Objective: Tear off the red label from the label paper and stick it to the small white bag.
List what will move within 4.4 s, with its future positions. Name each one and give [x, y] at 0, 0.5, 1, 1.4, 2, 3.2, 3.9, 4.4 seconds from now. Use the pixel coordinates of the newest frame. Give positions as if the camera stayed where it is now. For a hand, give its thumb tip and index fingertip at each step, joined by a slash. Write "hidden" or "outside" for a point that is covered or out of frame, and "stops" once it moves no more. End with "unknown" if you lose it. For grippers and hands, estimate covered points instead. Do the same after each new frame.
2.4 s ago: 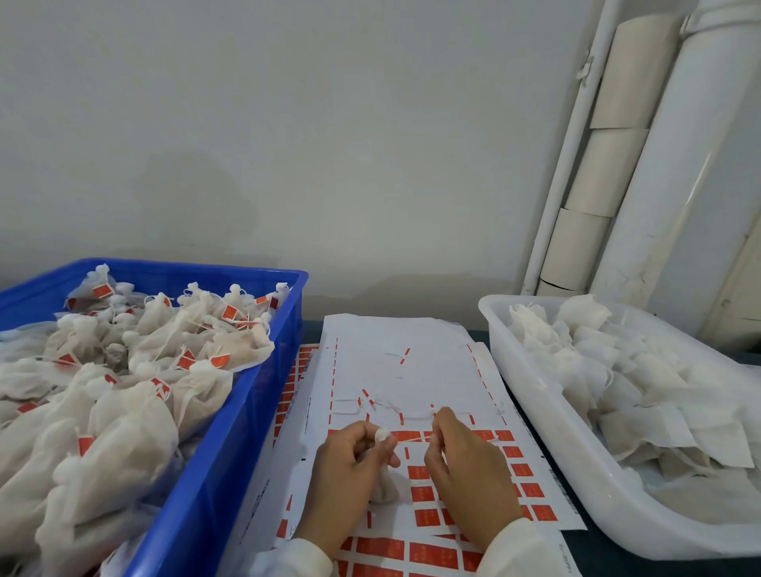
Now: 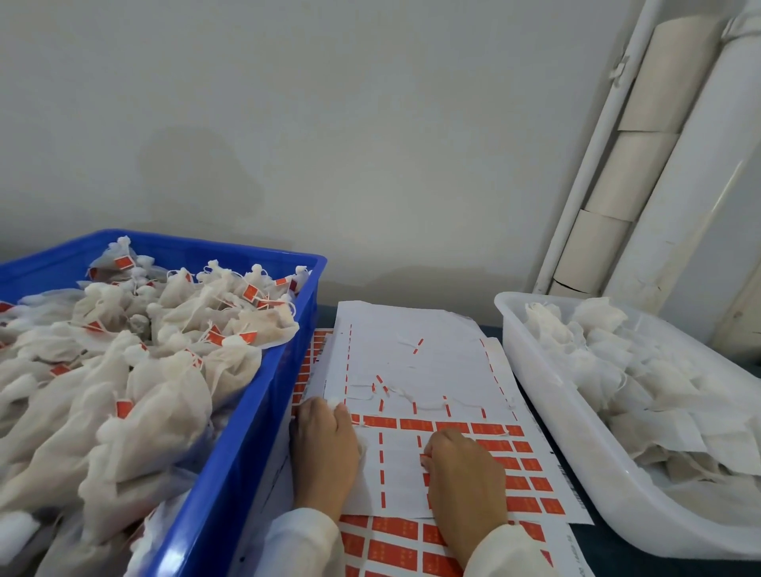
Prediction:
small white drawstring bag: hidden hidden hidden hidden hidden [381, 468] [387, 446] [396, 439]
white sheet of red labels: [422, 402] [422, 402] [422, 402] [421, 401] [427, 394] [425, 385] [420, 381] [418, 383]
left hand: [346, 406]/[335, 390] [335, 402]/[330, 403] [329, 410]/[317, 408] [327, 395]/[321, 397] [381, 403]/[363, 407] [416, 425]/[410, 416] [410, 410]/[408, 428] [421, 417]/[419, 440]

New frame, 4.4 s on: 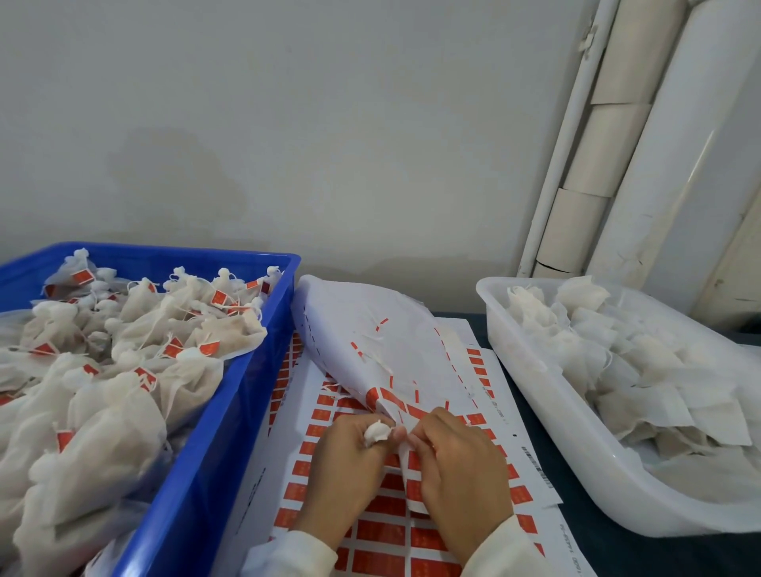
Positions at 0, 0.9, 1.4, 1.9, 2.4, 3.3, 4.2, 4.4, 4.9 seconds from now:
small white drawstring bag: [378, 443] [378, 443] [368, 467] [396, 482] [409, 471] [407, 487] [412, 482] stops
red label: hidden [427, 437] [458, 427] [442, 395] [424, 404] [465, 379] [434, 412] stops
left hand: [403, 417]/[403, 440] [396, 412]/[397, 427] [384, 412]/[383, 410] [371, 372]/[401, 407] [406, 400]/[413, 406] [428, 415]/[430, 422] [428, 415]/[433, 417] [433, 417]/[435, 413] [439, 418]/[447, 424]
right hand: [395, 478]/[407, 461] [423, 425]/[423, 438] [474, 415]/[465, 422] [456, 410]/[445, 409] [425, 406]/[417, 429] [469, 386]/[465, 385] [440, 406]/[459, 392] stops

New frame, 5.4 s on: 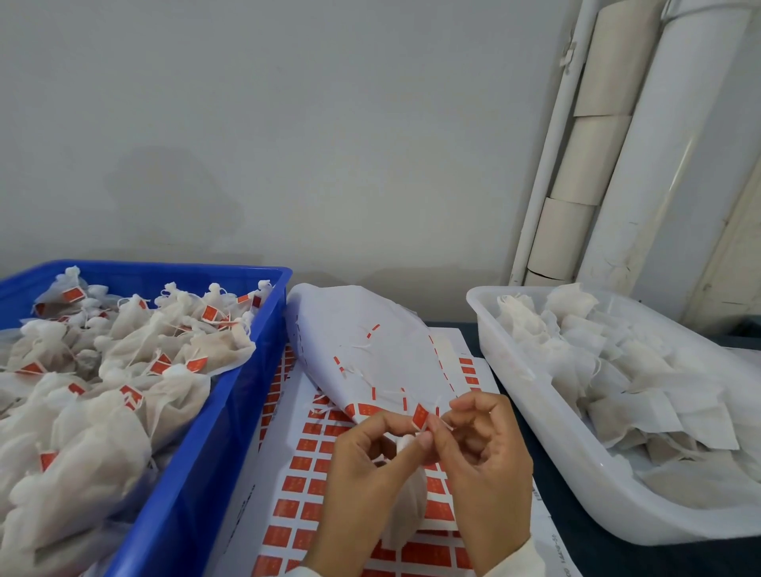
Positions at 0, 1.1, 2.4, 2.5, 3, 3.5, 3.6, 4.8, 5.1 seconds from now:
small white drawstring bag: [407, 500] [330, 461] [348, 480] [354, 485] [383, 496] [385, 499] [388, 500] [393, 512] [397, 510]
white sheet of red labels: [388, 387] [387, 392] [393, 409] stops
red label: [424, 420] [338, 384] [375, 404] [388, 413] [412, 429] [413, 431] [417, 430] [423, 451] [424, 441]
left hand: [436, 437]/[434, 433] [333, 389]/[343, 399] [368, 402]/[378, 420] [379, 409]/[390, 424] [405, 420]/[417, 436] [406, 419]/[421, 431] [411, 422]/[424, 435] [411, 432]/[416, 447] [418, 437]/[423, 447]
right hand: [423, 418]/[445, 410] [356, 549]/[365, 457] [405, 421]/[394, 427] [426, 412]/[412, 404] [410, 425]/[415, 410] [414, 425]/[411, 412] [418, 425]/[416, 410] [431, 418]/[424, 408] [419, 434]/[426, 448]

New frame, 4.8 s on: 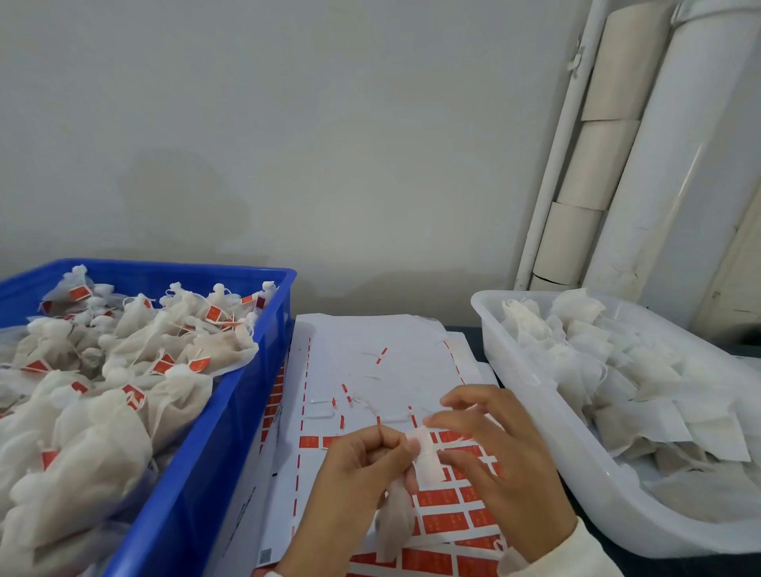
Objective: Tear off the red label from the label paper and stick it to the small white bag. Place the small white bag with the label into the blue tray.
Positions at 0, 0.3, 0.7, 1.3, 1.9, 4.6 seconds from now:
small white drawstring bag: [395, 519] [399, 517] [403, 516] [402, 519] [407, 520] [130, 358]
left hand: [414, 437]/[418, 452] [421, 442]/[426, 453] [420, 439]/[429, 456] [420, 447]/[428, 465] [442, 455]/[436, 463] [323, 420]/[334, 414]
right hand: [434, 424]/[428, 413] [422, 439]/[429, 454] [427, 450]/[418, 434] [424, 448]/[433, 455] [423, 454]/[439, 446] [397, 333]/[382, 328]

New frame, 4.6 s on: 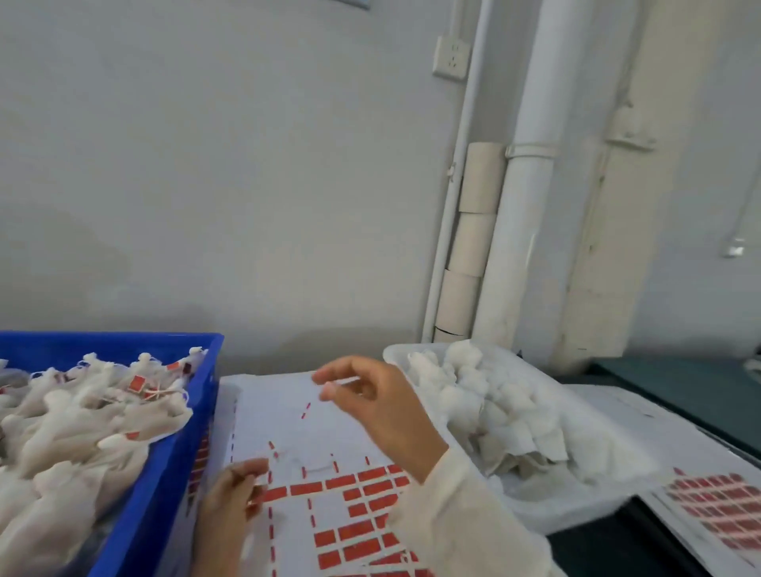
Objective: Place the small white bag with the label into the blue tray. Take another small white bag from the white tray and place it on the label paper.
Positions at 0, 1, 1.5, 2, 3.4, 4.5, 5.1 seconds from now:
small white drawstring bag: [505, 444] [503, 436] [424, 418] [316, 495] [339, 488] [310, 518] [306, 514]
left hand: [257, 473]/[267, 466] [277, 473]/[293, 470] [305, 461]/[318, 456] [310, 467]/[308, 474] [347, 476]/[332, 434] [331, 473]/[329, 469] [319, 473]/[311, 472]
right hand: [322, 389]/[310, 386] [520, 426]/[543, 422] [441, 384]/[437, 399] [329, 460]/[332, 477] [343, 473]/[332, 471] [336, 472]/[332, 477] [366, 461]/[367, 473]

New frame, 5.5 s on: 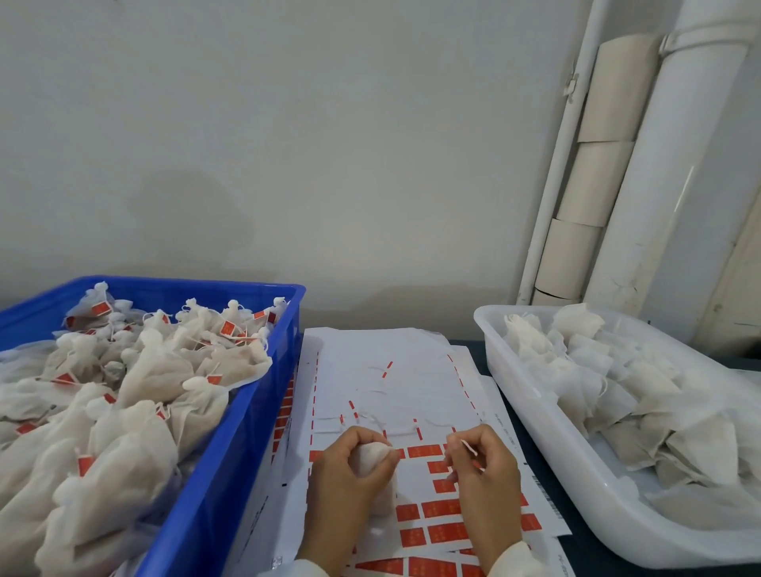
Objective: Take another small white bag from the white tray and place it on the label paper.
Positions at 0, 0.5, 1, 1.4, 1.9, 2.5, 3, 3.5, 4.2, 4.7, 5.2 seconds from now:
small white drawstring bag: [377, 478] [380, 479] [376, 471] [399, 495] [403, 504] [412, 526] [394, 501] [393, 497] [395, 497] stops
left hand: [398, 445]/[380, 439] [385, 435]/[390, 448] [380, 425]/[393, 430] [408, 461]/[426, 466] [415, 448]/[431, 470] [434, 481]/[448, 500] [397, 453]/[415, 473] [387, 441]/[407, 466] [391, 443]/[410, 455] [395, 440]/[409, 447] [395, 441]/[403, 450]
right hand: [448, 433]/[448, 449] [444, 435]/[445, 449] [407, 495]/[405, 494] [408, 457]/[398, 470] [416, 450]/[415, 457] [413, 467]/[406, 472] [411, 462]/[407, 468] [413, 459]/[401, 466] [414, 461]/[415, 463] [412, 453]/[413, 452] [413, 454]/[414, 461]

